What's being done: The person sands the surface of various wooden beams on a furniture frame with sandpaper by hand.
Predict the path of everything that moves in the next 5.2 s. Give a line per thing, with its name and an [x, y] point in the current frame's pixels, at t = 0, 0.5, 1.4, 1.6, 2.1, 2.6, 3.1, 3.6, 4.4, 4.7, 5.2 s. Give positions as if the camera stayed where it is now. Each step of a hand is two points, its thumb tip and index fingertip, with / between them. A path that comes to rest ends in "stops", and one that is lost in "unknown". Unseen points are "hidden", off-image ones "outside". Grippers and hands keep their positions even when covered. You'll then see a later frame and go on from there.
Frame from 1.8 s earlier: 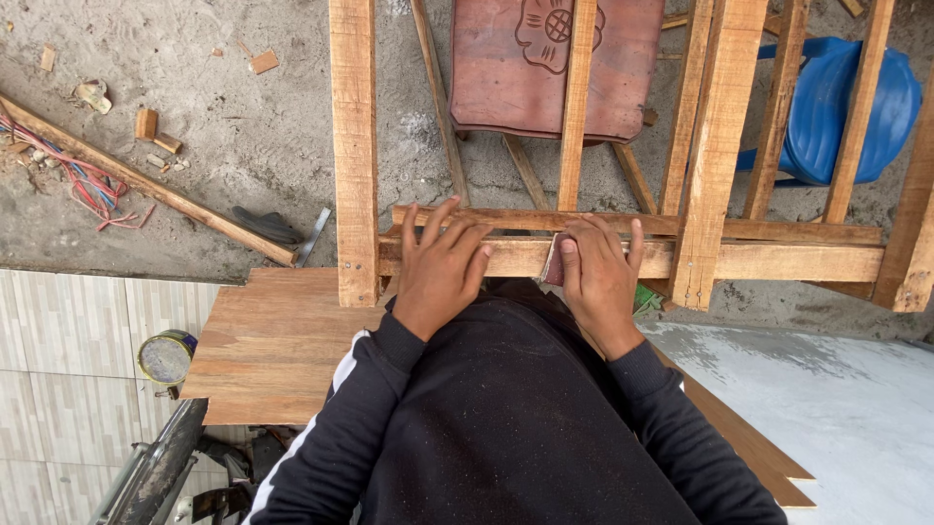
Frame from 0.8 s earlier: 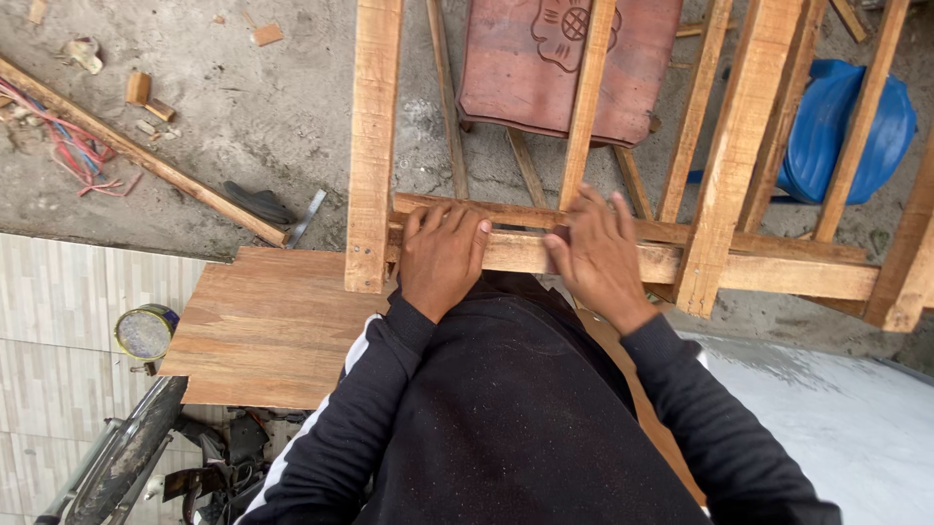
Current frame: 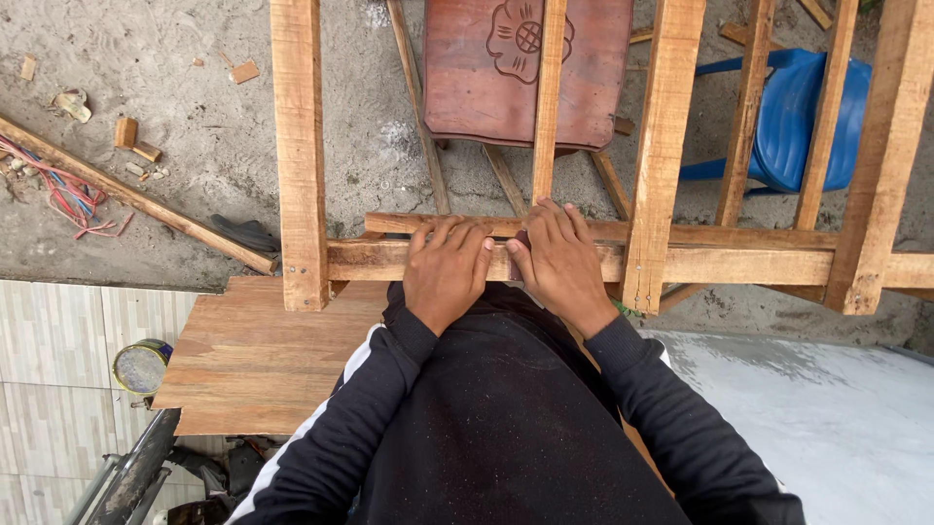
folded piece of sandpaper: [520, 260] [527, 264] [539, 262] [518, 255] [527, 257] [452, 254] [495, 256] [520, 261] [554, 224] [536, 240] [538, 259]
left hand: [489, 241]/[483, 231] [468, 251]/[470, 243] [454, 226]/[447, 226] [454, 226]/[448, 224] [413, 221]/[418, 217] [415, 218]/[416, 217] [417, 217]/[417, 218] [412, 222]/[418, 218] [420, 213]/[422, 215] stops
right hand: [518, 243]/[533, 228] [517, 247]/[536, 239] [527, 240]/[549, 233] [503, 238]/[529, 230] [516, 233]/[538, 231] [434, 234]/[462, 222] [480, 240]/[505, 235] [506, 248]/[528, 225] [542, 238]/[574, 233] [523, 236]/[541, 209] [521, 235]/[545, 226]

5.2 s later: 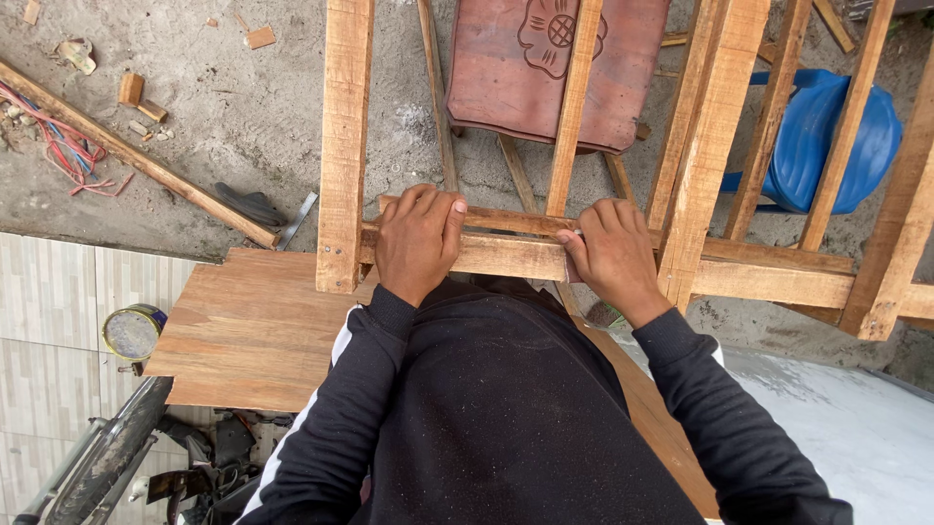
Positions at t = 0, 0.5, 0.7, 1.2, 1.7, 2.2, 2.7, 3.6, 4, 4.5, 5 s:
folded piece of sandpaper: [572, 260] [513, 261] [543, 258] [488, 255] [428, 231] [391, 228] [416, 232] [503, 237] [535, 242] [554, 243] [537, 253]
left hand: [460, 202]/[455, 202] [459, 213]/[454, 211] [458, 230]/[456, 221] [408, 245]/[418, 218] [374, 223]/[392, 206] [383, 183]/[394, 170] [381, 183]/[390, 175] [412, 231]/[420, 206] [444, 242]/[444, 218] [478, 228]/[468, 213] [481, 229]/[468, 217]
right hand: [558, 234]/[581, 226] [513, 229]/[534, 225] [530, 226]/[549, 228] [480, 217]/[495, 220] [428, 193]/[451, 193] [400, 194]/[421, 192] [418, 196]/[436, 196] [502, 200]/[512, 214] [531, 202]/[544, 210] [555, 208]/[569, 214] [540, 214]/[553, 222]

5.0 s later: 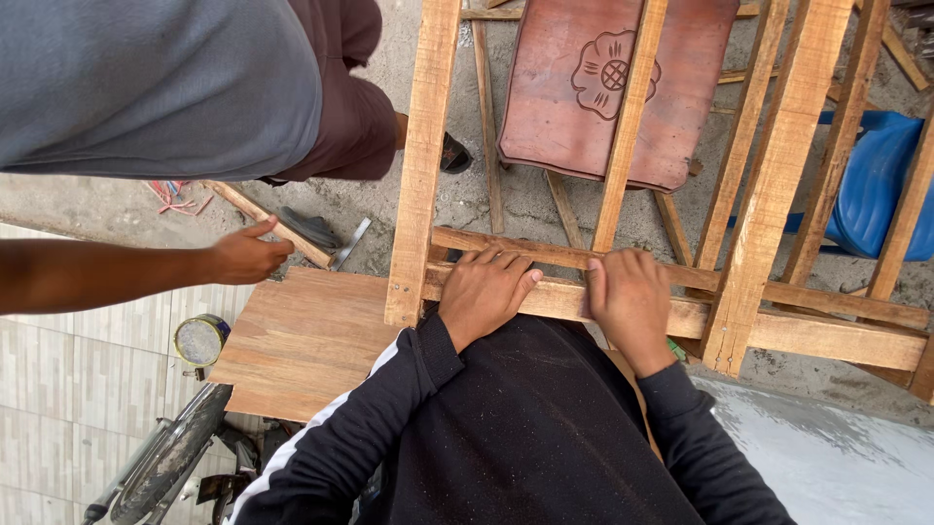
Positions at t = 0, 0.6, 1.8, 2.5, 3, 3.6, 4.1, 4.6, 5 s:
folded piece of sandpaper: [588, 298] [560, 305] [553, 301] [553, 301] [552, 302] [552, 302] [553, 303] [540, 304] [557, 300]
right hand: [593, 262]/[604, 269] [562, 271]/[576, 268] [556, 267]/[566, 265] [556, 267]/[566, 265] [555, 268]/[565, 267] [556, 268]/[566, 266] [556, 267]/[566, 267] [547, 272]/[556, 272] [563, 264]/[572, 266]

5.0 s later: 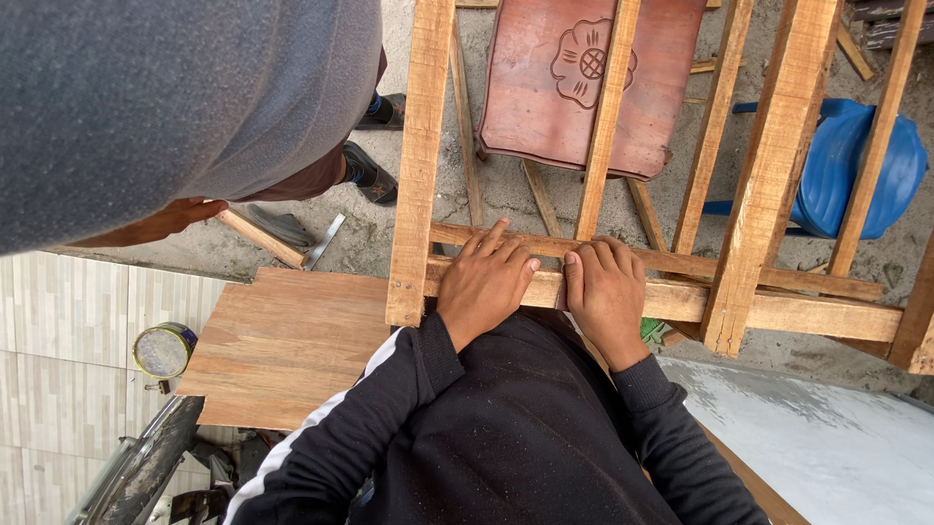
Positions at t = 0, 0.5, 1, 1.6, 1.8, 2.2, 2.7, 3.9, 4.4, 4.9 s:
folded piece of sandpaper: [563, 292] [540, 292] [559, 292] [582, 289] [586, 289] [585, 291] [591, 289] [591, 292] [583, 293] [593, 285]
left hand: [534, 263]/[520, 252] [536, 263]/[522, 251] [536, 261]/[525, 243] [535, 260]/[521, 246] [535, 259]/[520, 246] [535, 259]/[522, 246] [536, 257]/[521, 243] [538, 246]/[525, 233] [561, 265]/[545, 248] [559, 270]/[546, 254]
right hand: [569, 254]/[576, 256] [549, 254]/[556, 254] [567, 253]/[572, 254] [594, 251]/[596, 253] [597, 253]/[601, 254] [594, 251]/[598, 254] [599, 250]/[602, 253] [601, 255]/[605, 253] [590, 255]/[597, 256] [600, 249]/[607, 255]

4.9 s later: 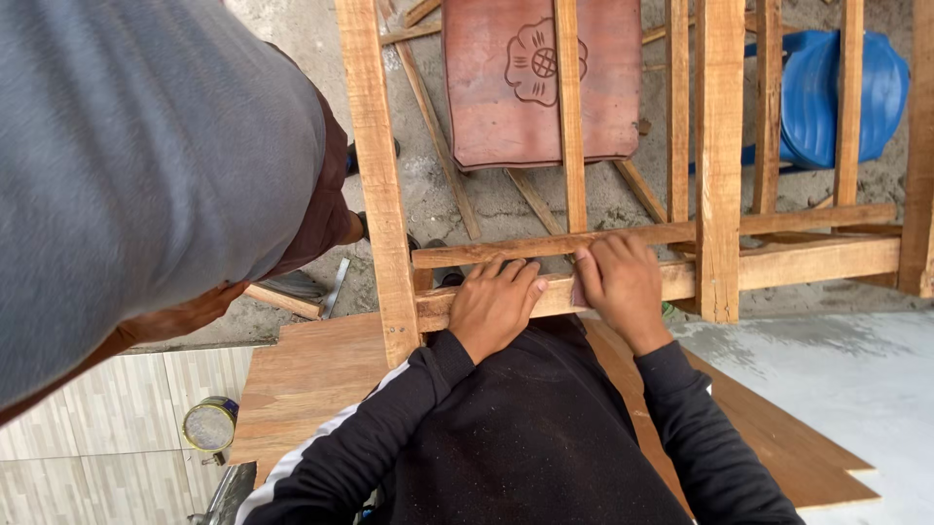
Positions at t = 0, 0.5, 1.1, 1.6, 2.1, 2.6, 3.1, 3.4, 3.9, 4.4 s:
folded piece of sandpaper: [578, 289] [617, 285] [627, 292] [612, 289] [591, 287] [601, 285] [599, 282] [604, 287] [597, 288] [615, 281]
left hand: [541, 282]/[528, 268] [577, 270]/[560, 253] [605, 256]/[584, 255] [576, 262]/[556, 251] stops
right hand: [576, 253]/[586, 256] [618, 246]/[624, 249] [623, 255]/[629, 254] [610, 249]/[617, 250] [589, 248]/[597, 251] [597, 247]/[606, 247] [598, 246]/[606, 246] [600, 253]/[609, 254] [594, 251]/[601, 252] [602, 247]/[614, 252]

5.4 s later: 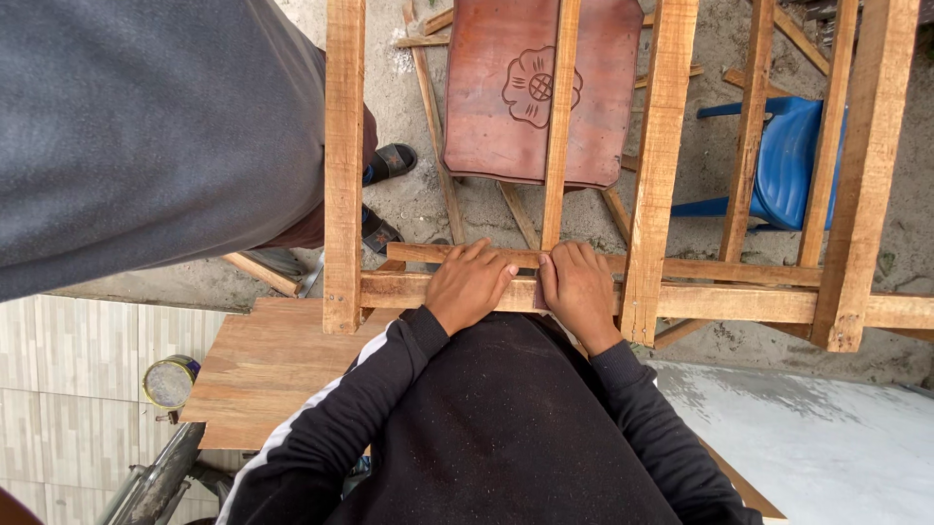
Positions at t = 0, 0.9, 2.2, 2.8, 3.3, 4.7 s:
left hand: [514, 271]/[502, 263] [503, 265]/[499, 259] [511, 267]/[500, 263] [507, 262]/[498, 256] [511, 264]/[504, 236] [511, 262]/[504, 226]

